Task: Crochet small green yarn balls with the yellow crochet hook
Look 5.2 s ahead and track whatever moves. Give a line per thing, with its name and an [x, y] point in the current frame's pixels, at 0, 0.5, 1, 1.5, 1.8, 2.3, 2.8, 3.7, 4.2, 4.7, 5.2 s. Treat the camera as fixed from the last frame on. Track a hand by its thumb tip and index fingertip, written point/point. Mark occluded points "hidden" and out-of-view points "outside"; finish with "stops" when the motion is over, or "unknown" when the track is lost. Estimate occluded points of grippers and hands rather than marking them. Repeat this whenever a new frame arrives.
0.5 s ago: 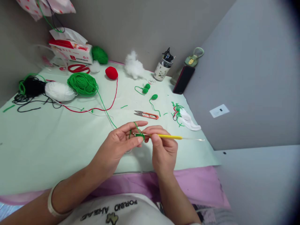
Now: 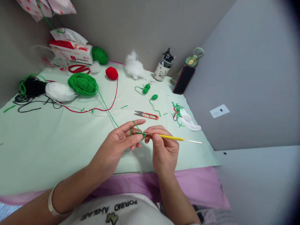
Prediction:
yellow crochet hook: [169, 137] [170, 130] [172, 132] [177, 133] [180, 148] [156, 167] [166, 149] [176, 139] [174, 135] [177, 137] [172, 134]
right hand: [154, 133]/[149, 133] [162, 128]/[155, 134] [162, 129]/[154, 133] [164, 132]/[155, 135] [161, 141]/[152, 139] [147, 143]/[141, 138] [149, 138]/[144, 134] [159, 136]/[151, 134] [160, 133]/[152, 133] [160, 132]/[153, 132] [157, 131]/[149, 131]

